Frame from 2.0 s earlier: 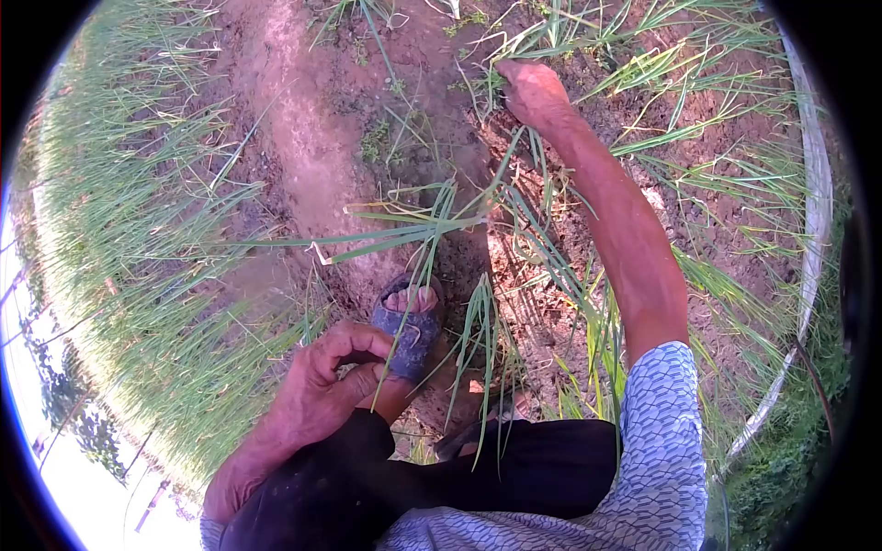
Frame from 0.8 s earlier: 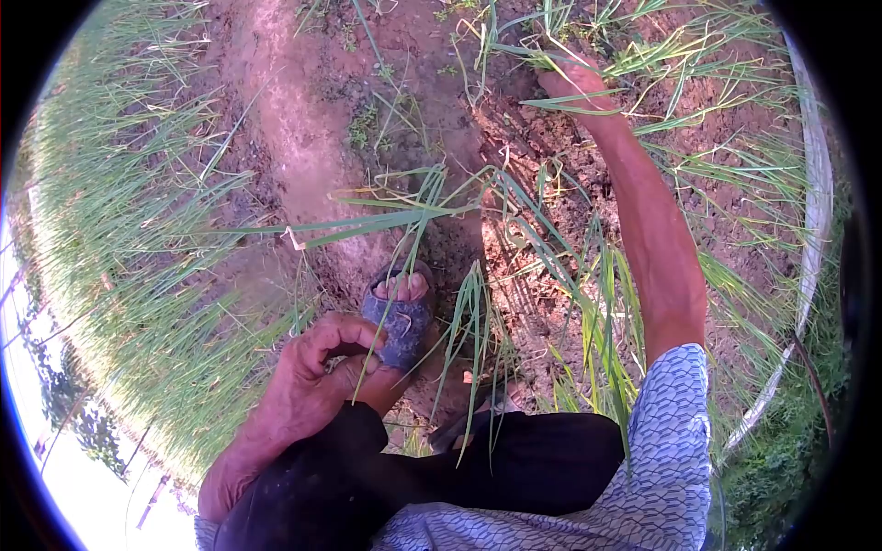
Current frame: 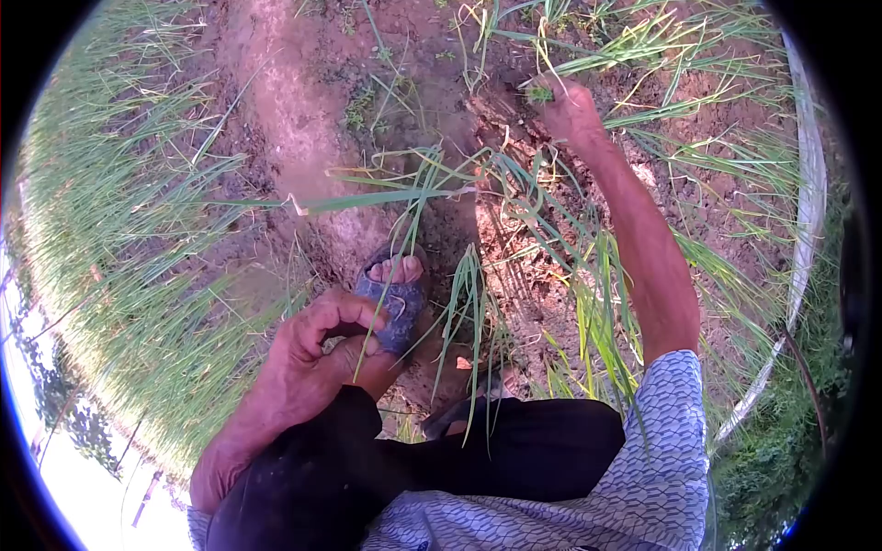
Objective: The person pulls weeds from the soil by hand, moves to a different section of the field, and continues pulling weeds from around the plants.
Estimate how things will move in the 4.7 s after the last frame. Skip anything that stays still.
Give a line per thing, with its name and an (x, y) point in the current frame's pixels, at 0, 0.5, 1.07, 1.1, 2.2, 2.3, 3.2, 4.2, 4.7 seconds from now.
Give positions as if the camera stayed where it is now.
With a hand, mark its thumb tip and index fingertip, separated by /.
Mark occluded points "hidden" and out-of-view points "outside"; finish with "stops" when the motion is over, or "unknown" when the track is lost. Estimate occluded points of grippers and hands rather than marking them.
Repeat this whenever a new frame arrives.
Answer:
bunch of small leafy weeds: (537, 95) (512, 120) (540, 96) (534, 97) (432, 49) (422, 69) (431, 74) (393, 45) (360, 105)
left hand: (369, 347)/(378, 325) (372, 346)/(380, 325) (369, 346)/(376, 327) (369, 346)/(376, 327) (351, 336)/(351, 312) (351, 337)/(351, 313) (352, 335)/(355, 316) (356, 334)/(358, 314) (356, 328)/(361, 312)
right hand: (536, 99)/(530, 80) (535, 127)/(527, 108) (510, 106)/(505, 100) (505, 108)/(500, 102) (440, 58)/(427, 46) (431, 71)/(414, 59) (430, 94)/(424, 88) (402, 51)/(398, 34) (367, 101)/(356, 90)

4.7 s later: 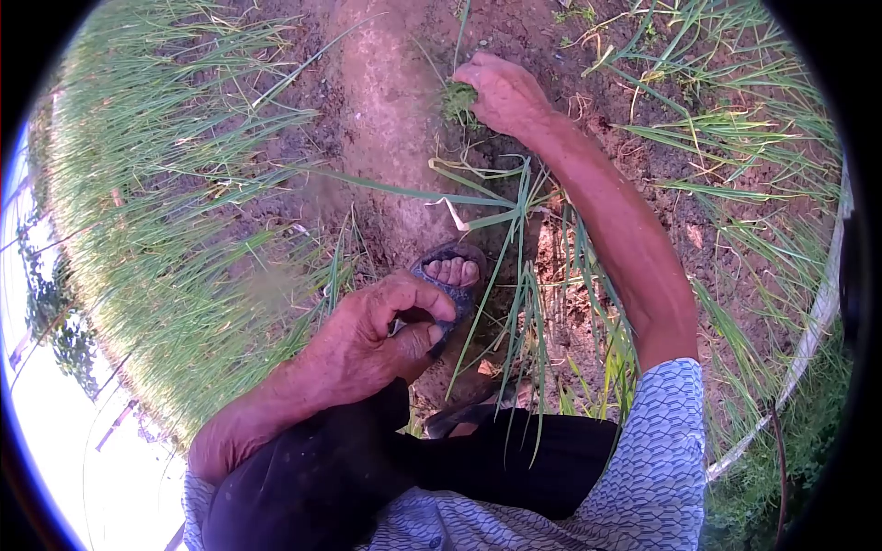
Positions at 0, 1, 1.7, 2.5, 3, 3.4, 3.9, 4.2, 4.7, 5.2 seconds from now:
bunch of small leafy weeds: (459, 96) (483, 100) hidden hidden hidden hidden hidden hidden hidden hidden
left hand: (435, 333)/(445, 319) (444, 350)/(458, 333) (497, 408)/(514, 389) (524, 486)/(533, 466) (549, 143)/(546, 140) (577, 207)/(579, 199) (592, 185)/(600, 178) (596, 148)/(596, 148) (562, 69)/(567, 64) (343, 47)/(338, 52)
right hand: (468, 95)/(459, 79) (499, 107)/(497, 85) unknown

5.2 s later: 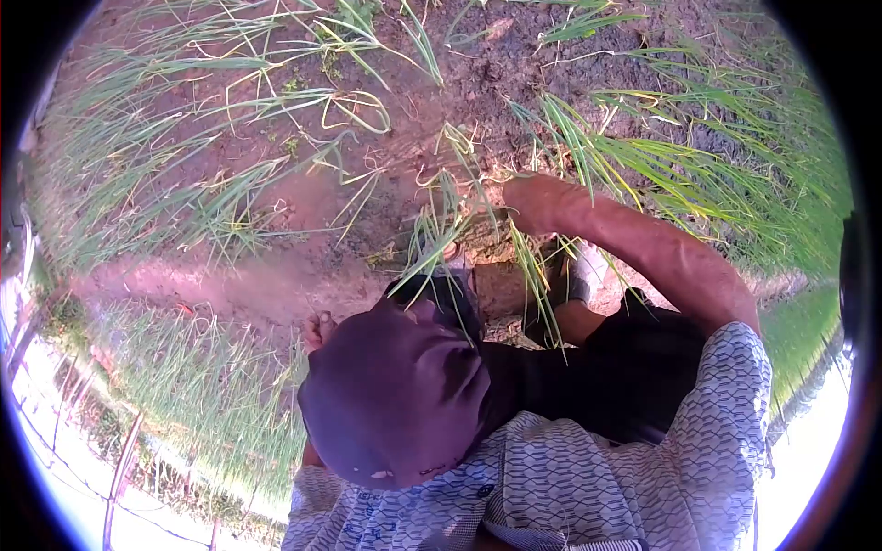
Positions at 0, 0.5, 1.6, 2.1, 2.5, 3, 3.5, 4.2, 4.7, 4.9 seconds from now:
bunch of thin grassy weeds: hidden (330, 274) (343, 254) (333, 255) (329, 207) (338, 172) (323, 166) (288, 148) stops
left hand: (320, 318)/(323, 320) (335, 275)/(340, 292) (353, 255)/(355, 257) (346, 256)/(348, 256) (344, 206)/(339, 202) (352, 177)/(349, 177) (341, 166)/(337, 164) (297, 159)/(286, 158) (294, 149)/(292, 155) (305, 155)/(302, 161)
right hand: (523, 213)/(522, 209) (498, 137)/(483, 123) (518, 116)/(516, 105) (455, 120)/(442, 110) (501, 158)/(493, 157) (619, 227)/(611, 216) (602, 233)/(597, 224) (608, 238)/(602, 222) (603, 239)/(598, 228) (603, 239)/(598, 228)

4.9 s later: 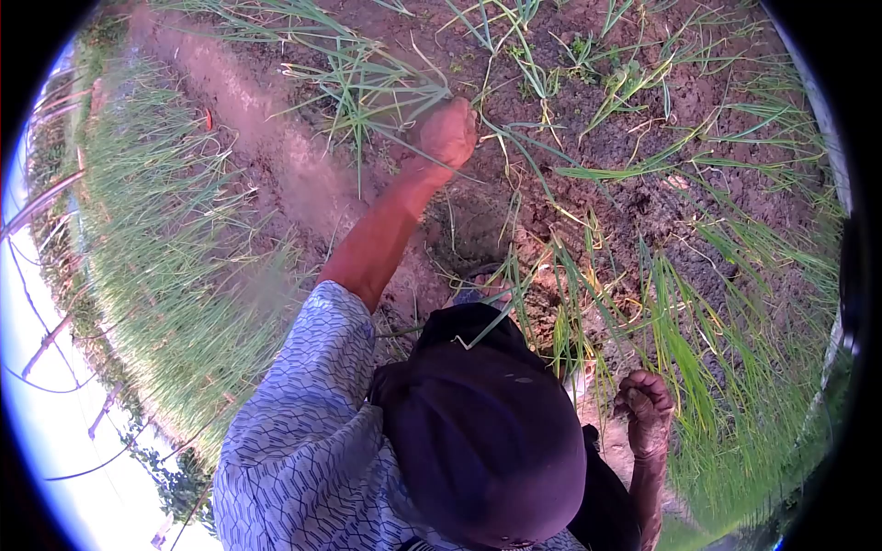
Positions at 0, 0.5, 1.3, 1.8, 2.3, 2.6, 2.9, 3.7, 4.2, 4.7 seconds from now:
bunch of thin grassy weeds: (467, 92) (466, 98) (387, 151) hidden hidden hidden hidden (388, 125) (444, 137) hidden
left hand: (475, 114)/(465, 114) (471, 103)/(461, 100) (394, 157)/(381, 150) (356, 152)/(343, 145) (337, 131)/(332, 122) (351, 111)/(347, 97) (344, 123)/(339, 117) (393, 109)/(389, 114) (450, 126)/(446, 118) (467, 113)/(457, 106)

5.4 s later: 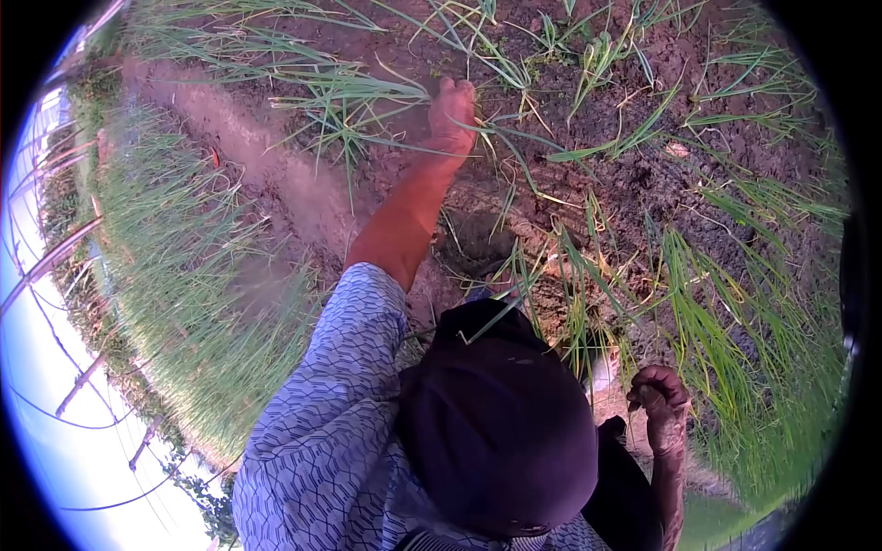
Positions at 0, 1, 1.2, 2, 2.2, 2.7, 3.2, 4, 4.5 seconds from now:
bunch of thin grassy weeds: hidden (448, 64) (413, 50) (445, 74) (434, 51) (450, 66) (391, 41) (393, 34) (399, 27)
left hand: (471, 97)/(468, 92) (441, 72)/(436, 71) (416, 57)/(410, 57) (442, 81)/(438, 71) (441, 60)/(431, 51) (444, 67)/(440, 57) (392, 49)/(381, 49) (396, 33)/(387, 28) (402, 29)/(391, 26)

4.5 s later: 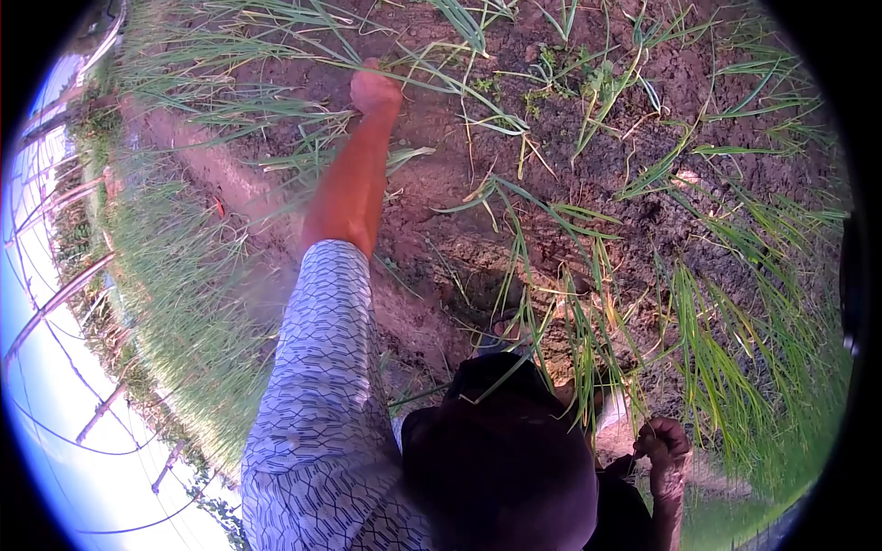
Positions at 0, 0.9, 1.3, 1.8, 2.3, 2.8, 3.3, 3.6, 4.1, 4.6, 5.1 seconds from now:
bunch of thin grassy weeds: (387, 67) (398, 103) (424, 87) (451, 99) (465, 110) (482, 92) (490, 83) (500, 81) (488, 85) (496, 91) (508, 115)
left hand: (391, 69)/(378, 67) (409, 111)/(396, 105) (431, 97)/(413, 80) (453, 107)/(437, 96) (483, 111)/(483, 108) (484, 100)/(474, 98) (496, 89)/(482, 92) (500, 86)/(490, 77) (486, 99)/(478, 89) (501, 101)/(492, 95) (504, 129)/(501, 120)

